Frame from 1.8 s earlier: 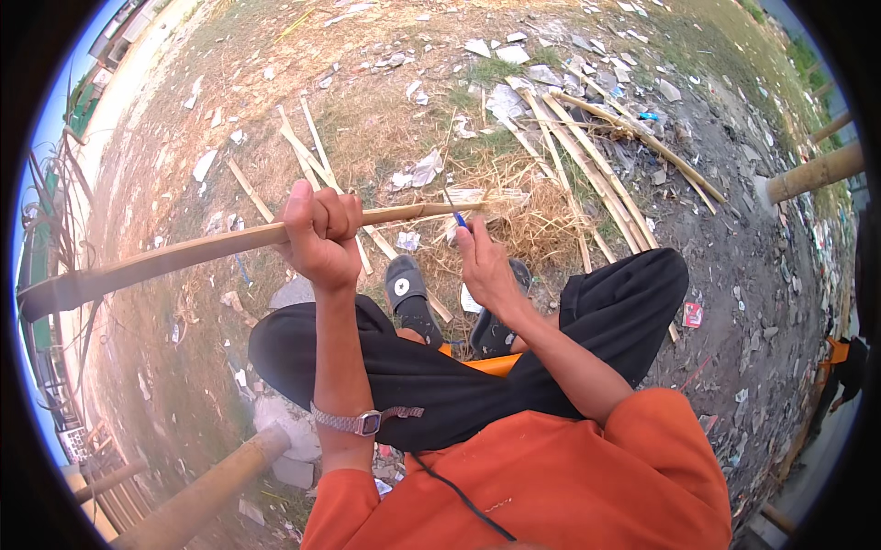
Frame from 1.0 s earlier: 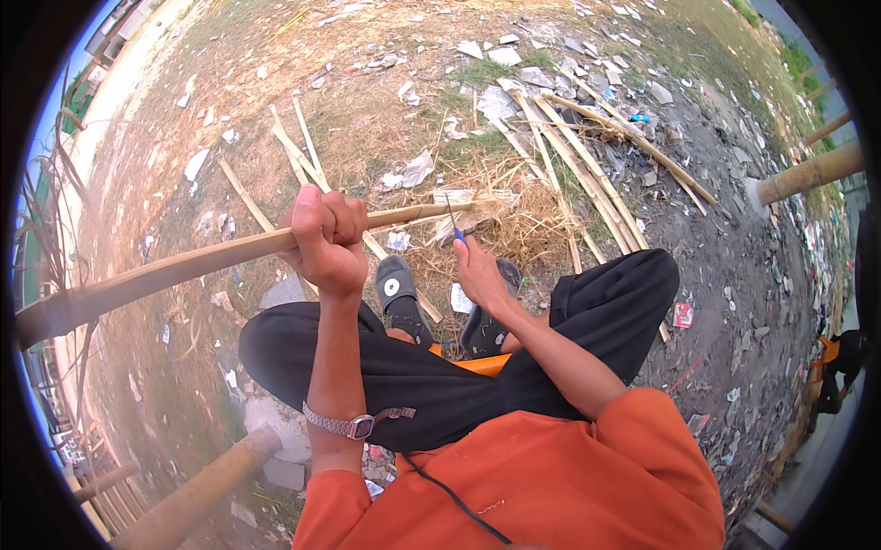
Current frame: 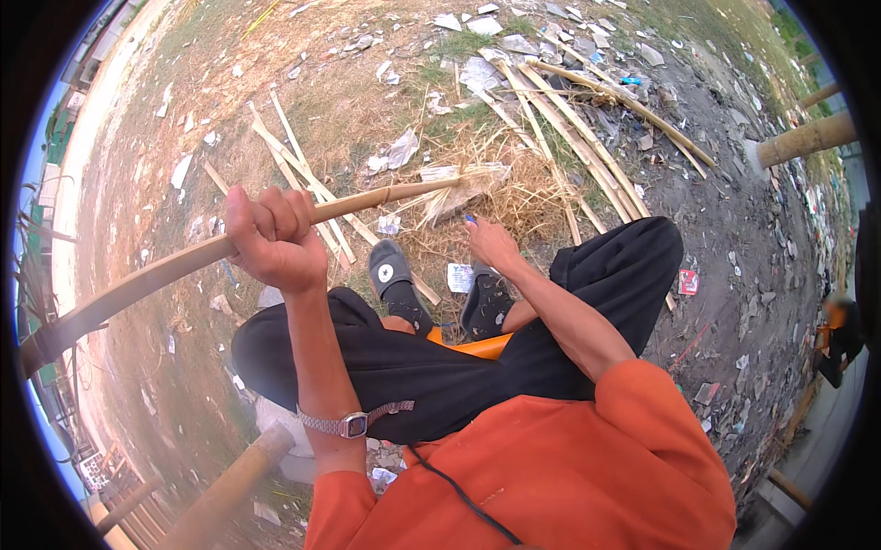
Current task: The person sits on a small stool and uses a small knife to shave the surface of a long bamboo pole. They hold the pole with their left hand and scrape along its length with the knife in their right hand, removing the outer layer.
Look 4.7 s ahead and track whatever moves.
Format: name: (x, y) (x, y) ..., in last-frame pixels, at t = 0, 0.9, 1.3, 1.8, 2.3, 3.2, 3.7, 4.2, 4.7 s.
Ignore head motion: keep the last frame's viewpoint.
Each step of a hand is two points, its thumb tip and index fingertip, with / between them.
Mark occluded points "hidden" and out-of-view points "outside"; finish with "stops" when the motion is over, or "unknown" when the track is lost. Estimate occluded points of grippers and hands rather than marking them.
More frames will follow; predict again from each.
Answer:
small blue-handled knife: (469, 219) (432, 207) (444, 207) (432, 198) (443, 193) (438, 189) (466, 202) (447, 192) (468, 188)
left hand: (228, 194)/(259, 241) (260, 222)/(271, 261) (254, 213)/(268, 256) (246, 203)/(264, 248) (235, 195)/(257, 241) (224, 188)/(247, 238) (230, 192)/(253, 240) (222, 194)/(248, 241) (232, 191)/(257, 236)
right hand: (468, 215)/(478, 221) (441, 207)/(450, 240) (447, 205)/(454, 234) (440, 202)/(443, 230) (446, 195)/(452, 226) (447, 193)/(449, 222) (467, 197)/(474, 226) (453, 193)/(457, 222) (473, 191)/(480, 217)

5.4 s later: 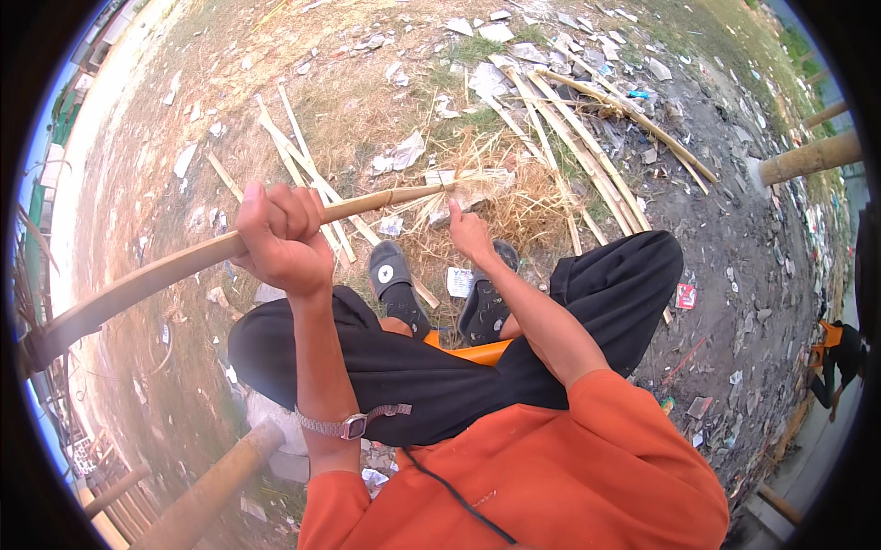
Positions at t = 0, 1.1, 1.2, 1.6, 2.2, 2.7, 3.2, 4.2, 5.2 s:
long split bamboo pole: (220, 247) (211, 249) (210, 250) (223, 255) (236, 257) (221, 251) (221, 244) (210, 244) (237, 257)
small blue-handled knife: (449, 197) (472, 200) (476, 194) (416, 211) (421, 206) (427, 203) (439, 207) (454, 218) (434, 201)
left hand: (249, 190)/(269, 243) (237, 192)/(259, 242) (237, 190)/(258, 241) (253, 203)/(272, 250) (264, 210)/(280, 255) (251, 198)/(270, 246) (248, 192)/(266, 239) (233, 186)/(255, 238) (276, 206)/(287, 252)
right hand: (455, 202)/(460, 231) (467, 201)/(485, 216) (470, 195)/(490, 210) (431, 206)/(445, 250) (433, 210)/(446, 251) (436, 204)/(448, 241) (441, 206)/(451, 240) (457, 219)/(467, 247) (444, 210)/(459, 250)

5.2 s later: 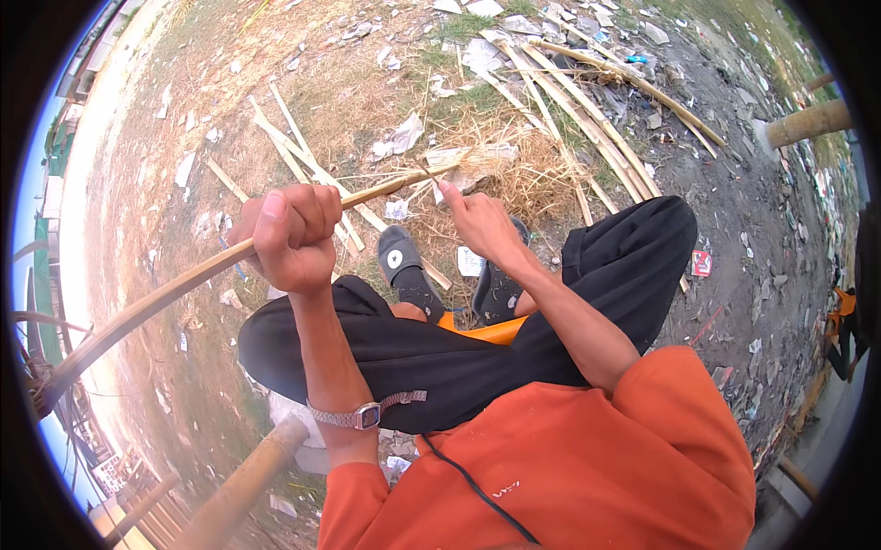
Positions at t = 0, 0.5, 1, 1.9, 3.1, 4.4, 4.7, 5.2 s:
long split bamboo pole: (231, 256) (246, 263) (242, 251) (209, 249) (197, 248) (174, 181) (173, 183) (180, 189)
small blue-handled knife: (436, 180) (454, 196) (441, 183) (471, 176) (426, 179) (414, 147) (430, 156) (431, 166)
left hand: (266, 200)/(283, 245) (297, 206)/(302, 251) (278, 192)/(291, 241) (234, 188)/(261, 236) (213, 187)/(245, 235) (199, 134)/(216, 179) (200, 139)/(214, 186) (206, 138)/(223, 188)
right hand: (447, 188)/(467, 229) (455, 195)/(473, 232) (450, 187)/(462, 221) (474, 183)/(478, 210) (436, 175)/(455, 216) (423, 158)/(442, 185) (439, 165)/(453, 193) (437, 163)/(448, 198)

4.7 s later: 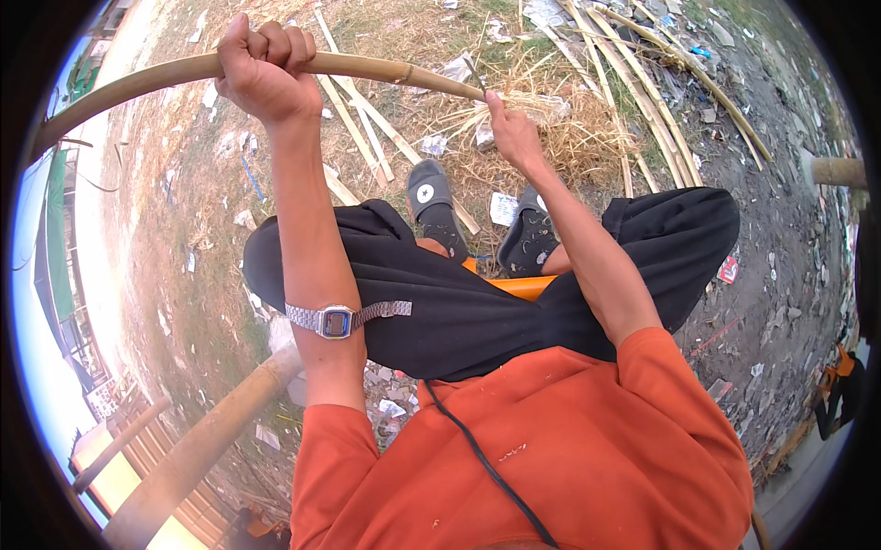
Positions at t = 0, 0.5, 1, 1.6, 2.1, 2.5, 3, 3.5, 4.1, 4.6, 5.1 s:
long split bamboo pole: (202, 66) (209, 70) (223, 75) (225, 70) (211, 69) (224, 65) (240, 58) (238, 90) (246, 80) (227, 101) (245, 85)
small blue-handled knife: (485, 92) (485, 102) (494, 104) (487, 99) (494, 101) (505, 102) (509, 102) (509, 115) (511, 108) (523, 104) (494, 84)
left hand: (243, 22)/(249, 73) (250, 19)/(259, 74) (264, 11)/(271, 72) (269, 14)/(276, 76) (256, 15)/(266, 70) (267, 17)/(274, 77) (286, 11)/(291, 75) (285, 21)/(294, 81) (291, 23)/(301, 85) (275, 36)/(285, 98) (293, 27)/(299, 87)
right hand: (493, 102)/(502, 135) (492, 99)/(496, 139) (500, 100)/(507, 137) (504, 108)/(505, 143) (504, 108)/(504, 143) (508, 110)/(511, 144) (511, 111)/(516, 137) (513, 108)/(522, 129) (517, 111)/(527, 132) (516, 109)/(543, 114) (508, 94)/(509, 114)

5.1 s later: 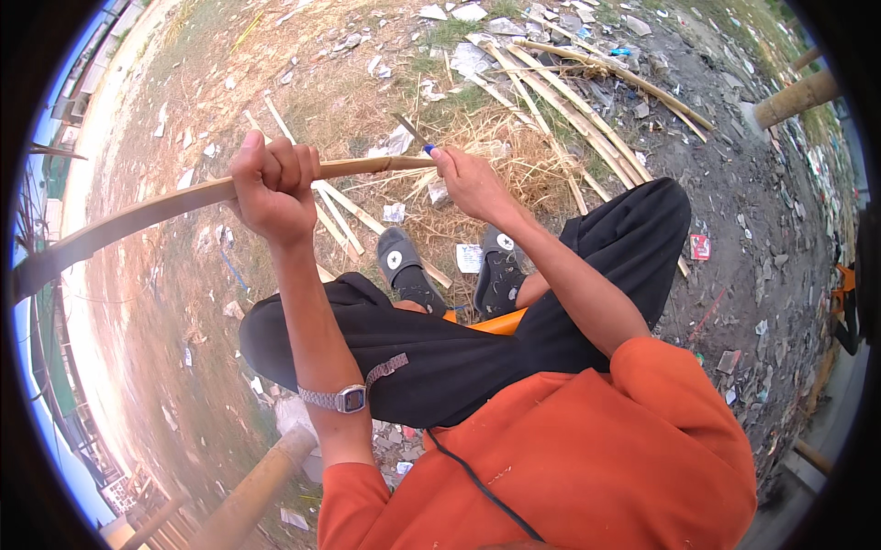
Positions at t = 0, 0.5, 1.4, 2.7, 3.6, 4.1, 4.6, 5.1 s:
long split bamboo pole: (218, 191) (224, 208) (223, 212) (209, 199) (207, 202) (212, 205) (223, 229) (212, 226)
small blue-handled knife: (427, 147) (426, 175) (435, 180) (458, 175) (448, 168) (462, 166) (468, 185) (470, 166)
left hand: (246, 138)/(260, 188) (255, 159)/(270, 205) (265, 168)/(273, 215) (234, 150)/(251, 197) (232, 147)/(251, 197) (237, 151)/(254, 202) (254, 169)/(272, 220) (240, 173)/(257, 221)
right hand: (440, 153)/(447, 171) (433, 183)/(442, 193) (435, 188)/(444, 198) (457, 177)/(463, 189) (457, 174)/(462, 185) (468, 172)/(477, 175) (475, 172)/(476, 189) (469, 169)/(484, 172)

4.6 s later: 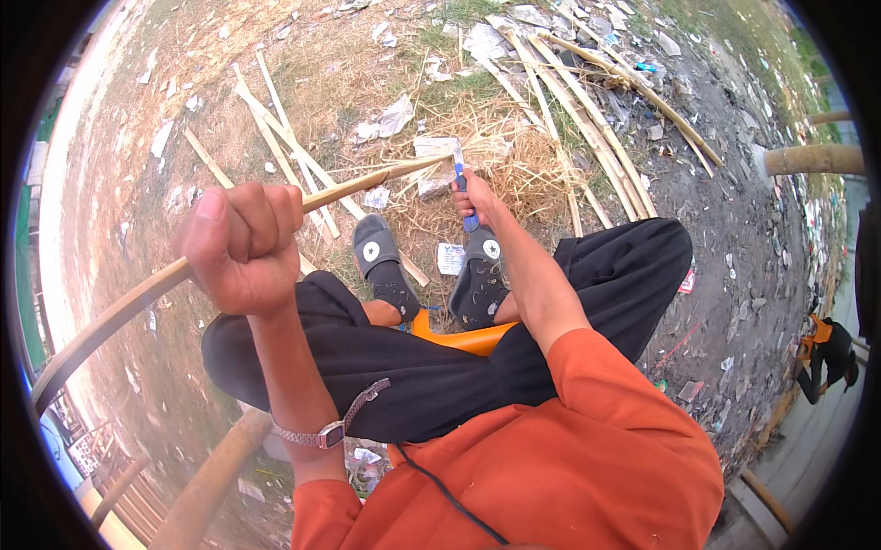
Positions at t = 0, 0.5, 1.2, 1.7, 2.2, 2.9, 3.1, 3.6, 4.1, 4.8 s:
long split bamboo pole: (171, 276) (159, 265) (153, 232) (170, 240) (173, 247) (176, 242) (177, 237) (178, 249) (158, 219) (174, 249)
small blue-handled knife: (461, 179) (467, 160) (432, 148) (436, 184) (446, 173) (445, 168) (461, 184) (454, 176) (455, 185) (433, 186)
left hand: (204, 195)/(231, 255) (189, 195)/(214, 250) (174, 168)/(200, 225) (206, 176)/(228, 232) (219, 172)/(236, 234) (206, 173)/(227, 235) (206, 168)/(230, 230) (204, 174)/(230, 241) (167, 161)/(213, 210) (197, 175)/(230, 235)
right hand: (471, 166)/(469, 184) (466, 164)/(481, 169) (440, 161)/(446, 167) (435, 197)/(446, 198) (448, 190)/(459, 192) (448, 185)/(459, 187) (458, 191)/(467, 187) (457, 191)/(467, 195) (459, 197)/(464, 206) (434, 211)/(446, 207)

